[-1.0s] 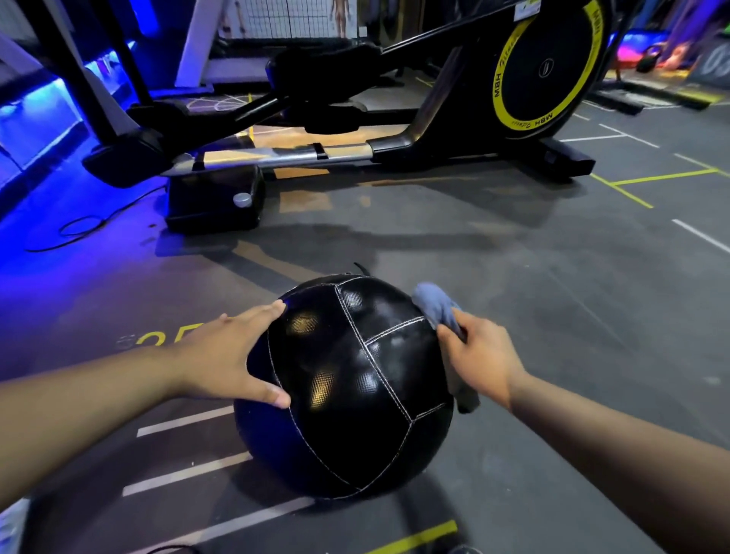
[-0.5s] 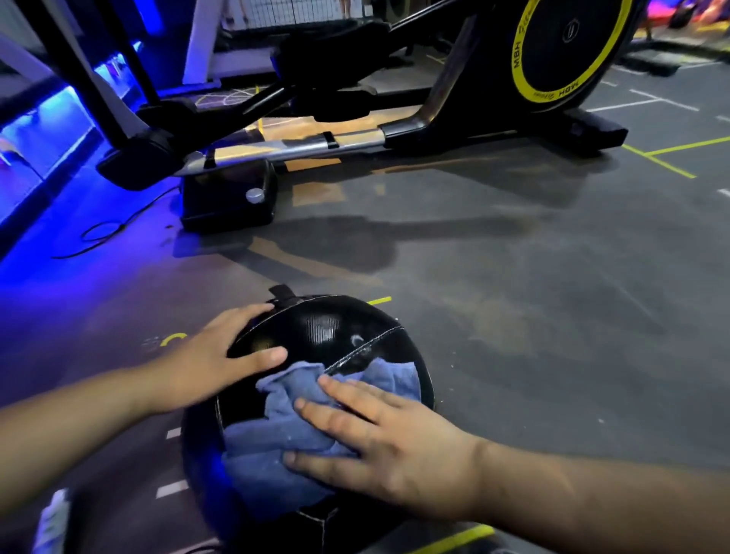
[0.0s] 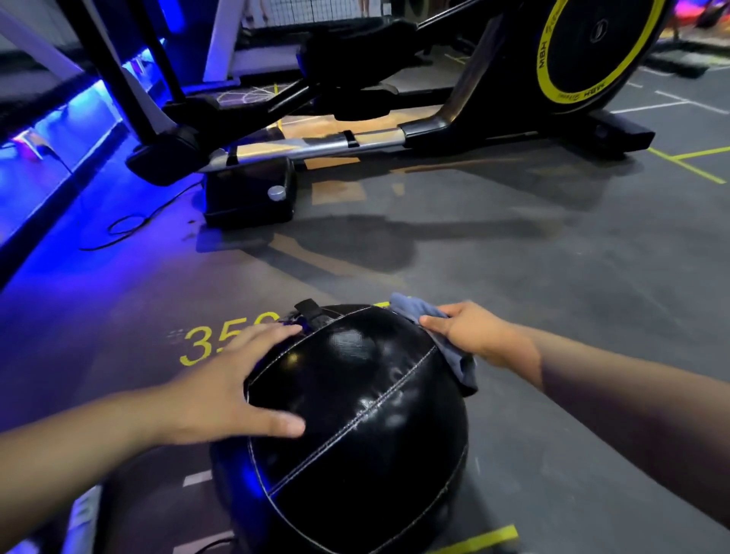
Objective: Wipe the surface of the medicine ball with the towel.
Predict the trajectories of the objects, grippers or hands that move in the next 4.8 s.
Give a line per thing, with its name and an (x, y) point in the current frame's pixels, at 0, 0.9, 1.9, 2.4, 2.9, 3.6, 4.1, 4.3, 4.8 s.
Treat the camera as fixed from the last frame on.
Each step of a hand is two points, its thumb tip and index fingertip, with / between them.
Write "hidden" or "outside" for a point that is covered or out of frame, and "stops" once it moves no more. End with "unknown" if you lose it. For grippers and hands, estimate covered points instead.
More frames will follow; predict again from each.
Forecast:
black medicine ball: (340, 436) (372, 395) (432, 381) (435, 387) (447, 395) (436, 400) (430, 435) stops
blue towel: (433, 329) (420, 291) (419, 264) (400, 372) (421, 276) (409, 373) (403, 302) (375, 269) (297, 378)
left hand: (296, 442)/(305, 327) (302, 411)/(302, 316) (382, 408)/(370, 283) (390, 414)/(357, 296) (408, 424)/(373, 291) (377, 399)/(355, 317) (318, 329)/(306, 316) (269, 333)/(252, 336) (302, 453)/(293, 331)
right hand: (421, 320)/(418, 324) (434, 315)/(426, 284) (426, 268)/(414, 250) (421, 397)/(388, 366) (432, 299)/(417, 277) (444, 392)/(406, 369) (429, 304)/(398, 262) (386, 288)/(391, 175) (314, 431)/(290, 279)

